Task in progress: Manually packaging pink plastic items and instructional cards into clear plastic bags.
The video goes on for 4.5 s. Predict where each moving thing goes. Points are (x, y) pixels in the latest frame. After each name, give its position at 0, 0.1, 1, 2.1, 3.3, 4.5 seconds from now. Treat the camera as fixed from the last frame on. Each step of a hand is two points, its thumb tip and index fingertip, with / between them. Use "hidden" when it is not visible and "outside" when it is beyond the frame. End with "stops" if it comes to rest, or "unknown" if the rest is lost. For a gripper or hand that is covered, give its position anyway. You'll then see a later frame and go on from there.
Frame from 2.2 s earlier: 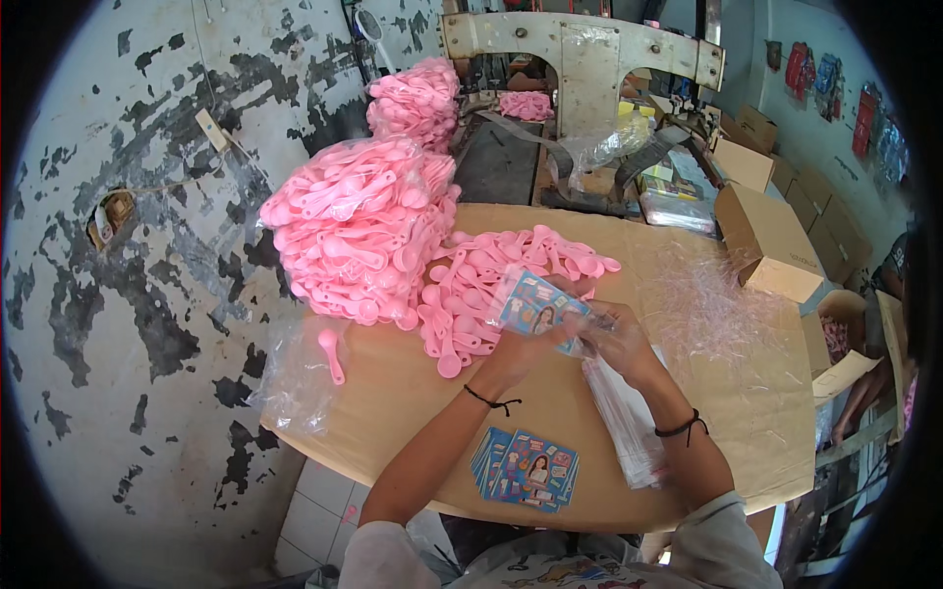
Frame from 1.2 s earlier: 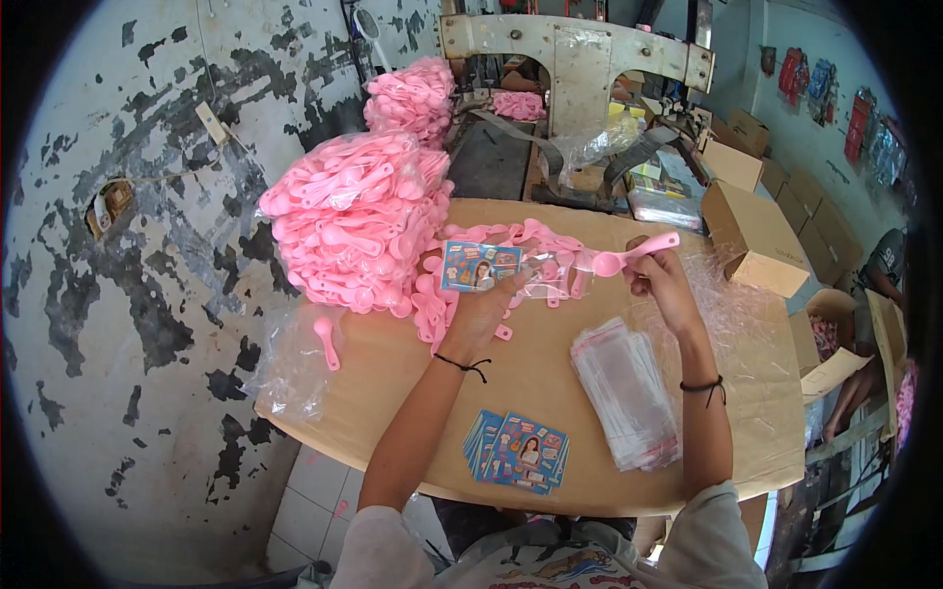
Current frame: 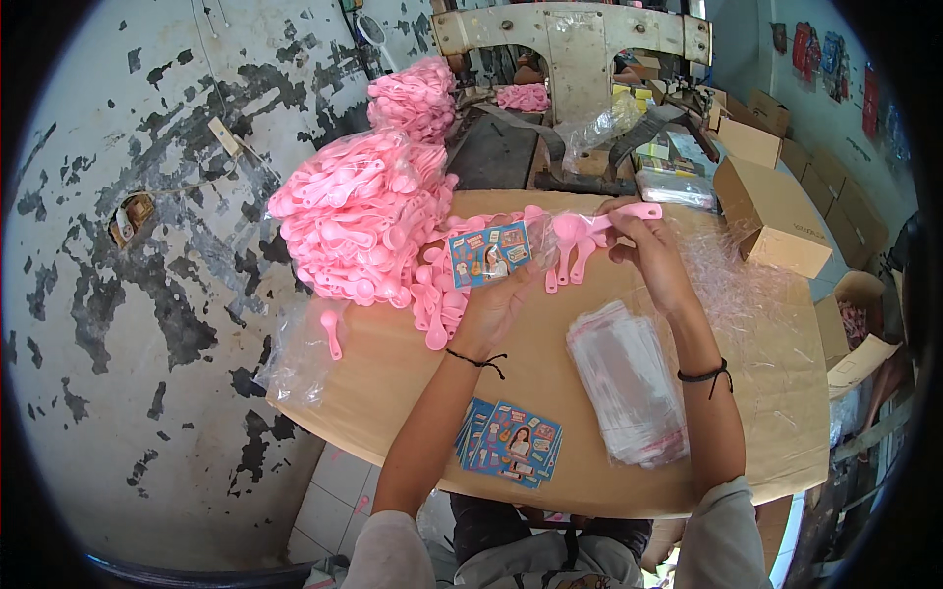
blue illustrated card: (489, 253) (488, 254) (485, 253) (505, 259) (485, 252) (589, 298)
clear plastic bag: (519, 247) (519, 247) (522, 250) (544, 260) (522, 249) (592, 279)
pink plastic scoop: (604, 221) (607, 223) (647, 204) (644, 276) (626, 224) (582, 292)
left hand: (534, 262)/(511, 214) (532, 260)/(509, 214) (509, 254)/(493, 220) (534, 272)/(519, 223) (508, 255)/(494, 217) (613, 314)/(590, 249)
right hand: (615, 212)/(596, 220) (616, 212)/(603, 215) (673, 181)/(645, 195) (597, 268)/(588, 255) (654, 182)/(638, 192) (591, 240)/(592, 235)

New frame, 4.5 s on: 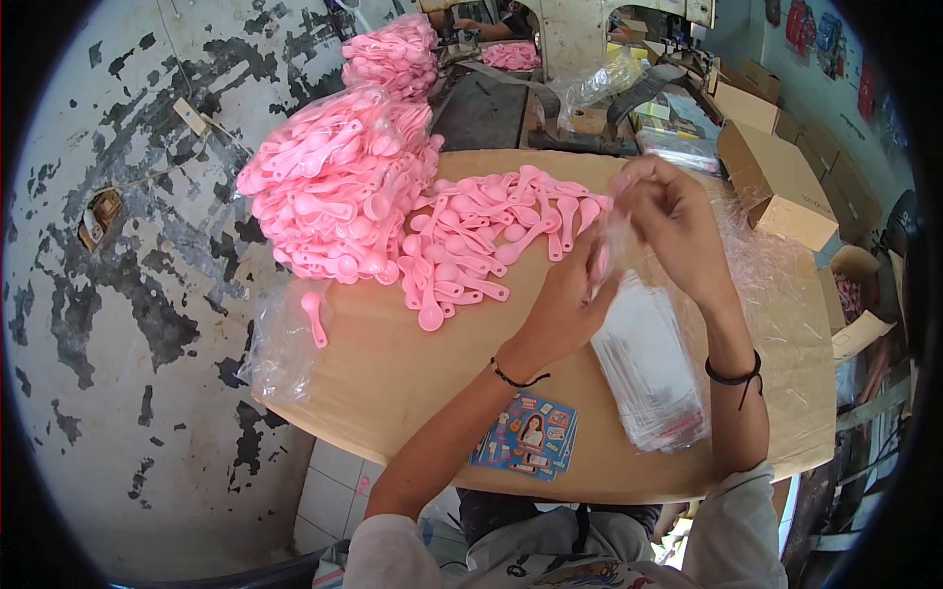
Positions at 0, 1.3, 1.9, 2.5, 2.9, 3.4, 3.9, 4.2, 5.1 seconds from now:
blue illustrated card: (606, 268) (533, 328) (552, 316) (567, 306) (569, 303) (572, 288) (579, 290) (572, 299) (744, 264)
clear plastic bag: (609, 247) (559, 293) (556, 289) (572, 283) (572, 284) (572, 272) (577, 272) (572, 290) (750, 247)
pink plastic scoop: (598, 262) (561, 264) (549, 269) (568, 261) (565, 262) (564, 240) (574, 243) (570, 256) (759, 168)
left hand: (632, 286)/(605, 213) (563, 265)/(571, 246) (547, 228)/(558, 227) (558, 223)/(563, 227) (557, 225)/(564, 225) (551, 219)/(559, 219) (551, 225)/(560, 219) (546, 243)/(559, 238) (562, 359)/(581, 347)
right hand: (609, 203)/(609, 197) (590, 244)/(588, 235) (726, 213)/(722, 190) (584, 246)/(575, 234) (584, 252)/(576, 241) (579, 243)/(571, 229) (592, 231)/(576, 220) (604, 249)/(588, 248) (787, 244)/(776, 227)

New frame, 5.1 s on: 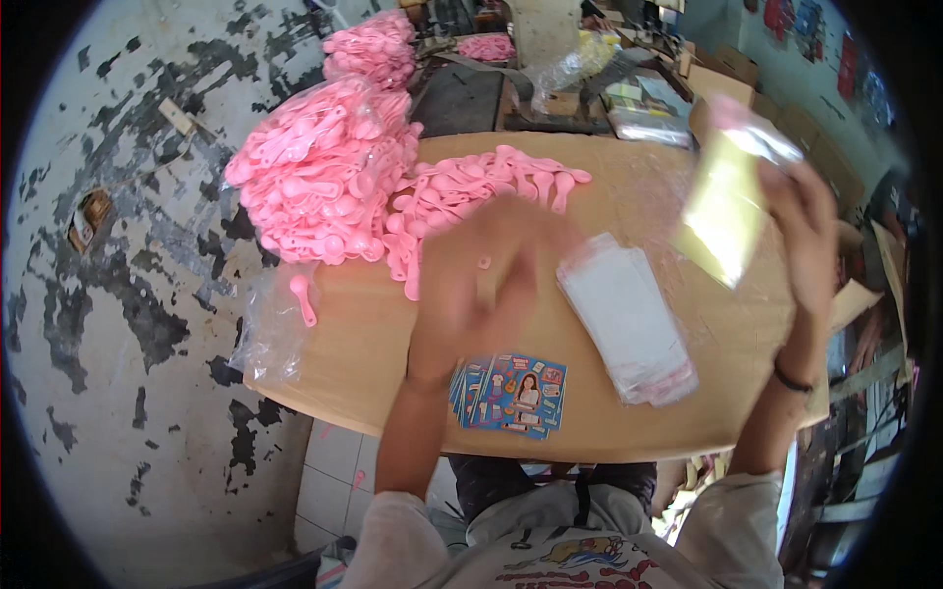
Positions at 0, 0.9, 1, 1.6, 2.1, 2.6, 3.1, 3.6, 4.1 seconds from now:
clear plastic bag: hidden (632, 310) (629, 307) (519, 194) (461, 252) (427, 280) (425, 297) (387, 233) (449, 115)
blue illustrated card: hidden hidden hidden hidden (536, 387) (536, 387) (508, 371) (506, 217) (527, 170)
left hand: (552, 289)/(569, 274) outside outside (533, 342)/(520, 291) (452, 253)/(475, 258) (402, 257)/(440, 261) (395, 286)/(410, 268) (402, 217)/(405, 206) (471, 133)/(474, 121)
right hand: (763, 188)/(752, 176) (641, 305)/(646, 290) (642, 302)/(645, 289) (583, 254)/(566, 225) (516, 268)/(518, 271) (546, 266)/(549, 248) (524, 367)/(525, 328) (500, 208)/(495, 205) (531, 175)/(522, 169)

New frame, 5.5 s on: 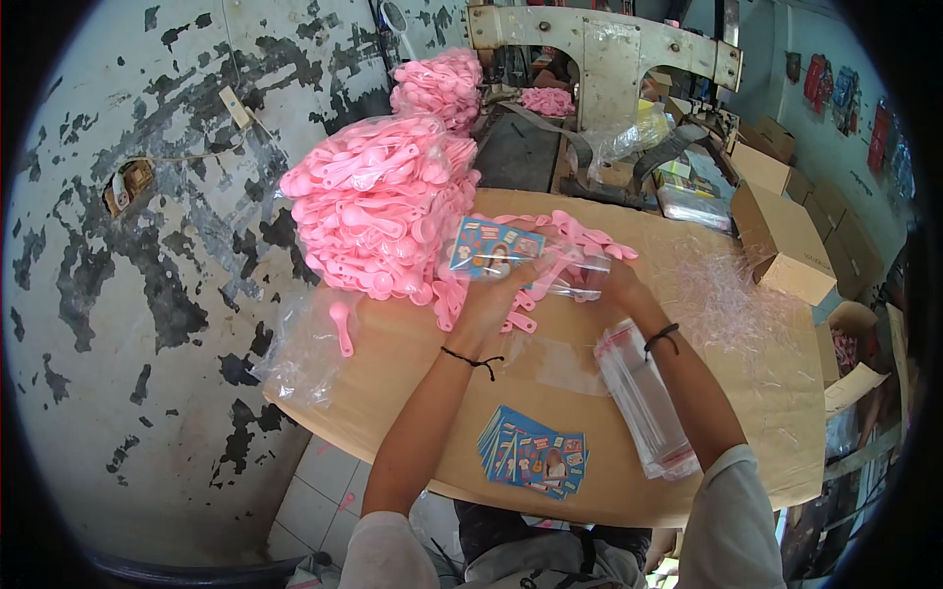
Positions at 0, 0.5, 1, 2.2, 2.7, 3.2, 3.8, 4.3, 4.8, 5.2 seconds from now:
clear plastic bag: (528, 259) (506, 271) (508, 266) (583, 300) (572, 332) (556, 333) (544, 335) (545, 315) (554, 301) (565, 315)
blue illustrated card: (497, 250) (476, 264) (475, 264) (600, 325) (573, 359) (555, 360) (532, 361) (541, 339) (555, 329) (567, 336)
pink plastic scoop: hidden hidden (572, 273) (566, 311) (554, 325) (546, 320) (541, 309) (541, 296) (545, 286) (547, 289)
pink plastic scoop: hidden hidden hidden hidden hidden (583, 273) (592, 262) (605, 271) stops
left hand: (512, 265)/(504, 233) (525, 272)/(522, 252) (513, 263)/(503, 229) (587, 327)/(575, 277) (563, 302)/(577, 291) (544, 288)/(557, 278) (546, 288)/(554, 282) (536, 273)/(544, 271) (532, 268)/(542, 260) (537, 264)/(548, 261)
right hand: (551, 273)/(553, 266) (561, 282)/(569, 270) (602, 265)/(592, 269) (599, 257)/(602, 259) (585, 278)/(578, 270) (578, 276)/(575, 259) (578, 270)/(582, 263) (698, 255)/(696, 245) (579, 300)/(570, 279) (569, 286)/(557, 272)

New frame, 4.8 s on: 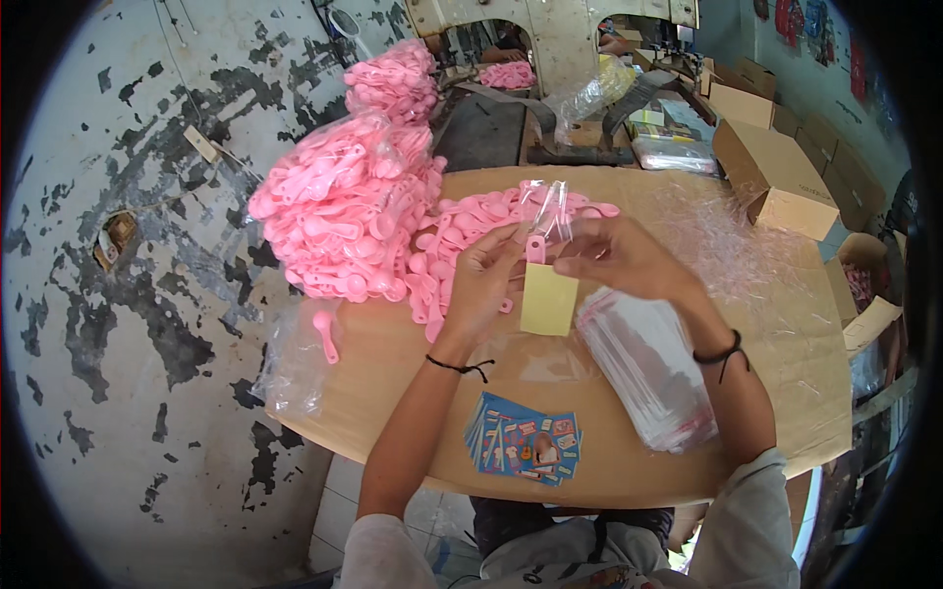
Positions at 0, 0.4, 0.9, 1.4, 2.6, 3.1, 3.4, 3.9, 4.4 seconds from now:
clear plastic bag: (548, 268) (561, 283) (557, 291) (545, 298) hidden hidden hidden hidden hidden
clear plastic bag: (542, 361) (542, 361) (542, 361) (542, 361) (554, 350) (538, 348) (496, 262) (552, 273) (456, 233)
left hand: (519, 236)/(532, 226) (523, 231)/(537, 227) (520, 242)/(536, 233) (509, 252)/(531, 248) (560, 348)/(553, 327) (548, 352)/(542, 321) (514, 256)/(490, 249) (534, 228)/(575, 230) (488, 221)/(500, 208)
right hand: (572, 264)/(563, 243) (561, 250)/(548, 237) (583, 240)/(564, 240) (589, 249)/(572, 255) (834, 484)/(840, 471) (575, 326)/(574, 314) (579, 246)/(572, 239) (570, 239)/(561, 238) (545, 393)/(547, 356)

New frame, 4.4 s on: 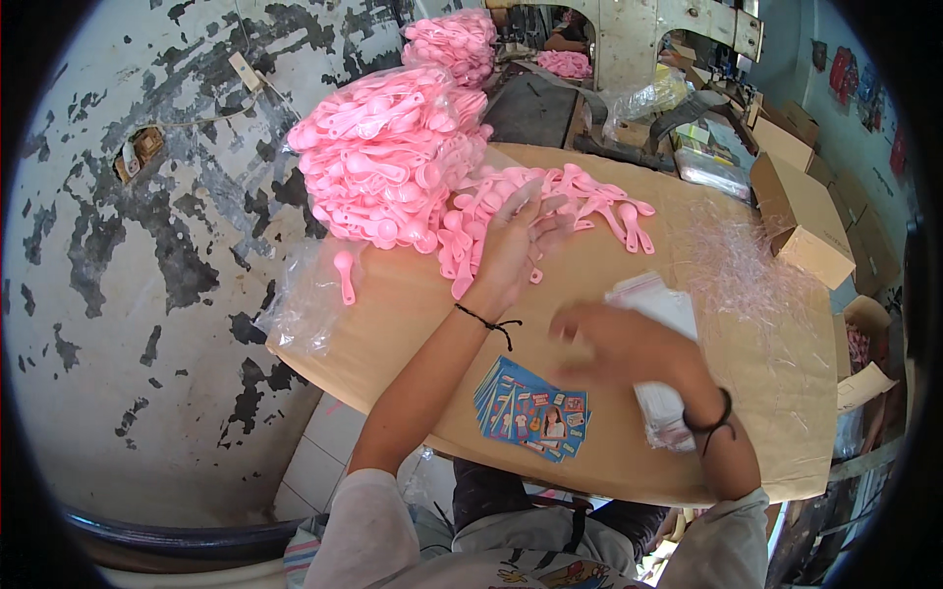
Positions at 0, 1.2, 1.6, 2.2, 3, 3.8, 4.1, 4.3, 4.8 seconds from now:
clear plastic bag: (516, 191) (502, 186) (529, 200) (573, 212) (556, 209) (541, 199) (574, 221) (601, 226) (665, 257)
blue illustrated card: (548, 417) (619, 226) (608, 238) (602, 227) (535, 202) (508, 196) (544, 215) (573, 228) (661, 275)
pink plastic scoop: hidden hidden hidden hidden hidden (646, 212) (614, 243) (599, 232) (640, 268)
left hand: (544, 189)/(554, 181) (574, 200)/(581, 202) (615, 243)/(613, 216) (553, 190)/(578, 167) (563, 208)/(557, 174) (533, 195)/(523, 161) (563, 220)/(554, 183) (572, 227)/(579, 202) (629, 280)/(622, 209)
right hand: (568, 365)/(575, 330) (617, 237)/(612, 239) (610, 248)/(601, 251) (610, 228)/(602, 226) (632, 231)/(636, 233) (667, 220)/(659, 238) (636, 239)/(627, 252) (634, 234)/(630, 234) (665, 218)/(669, 224)

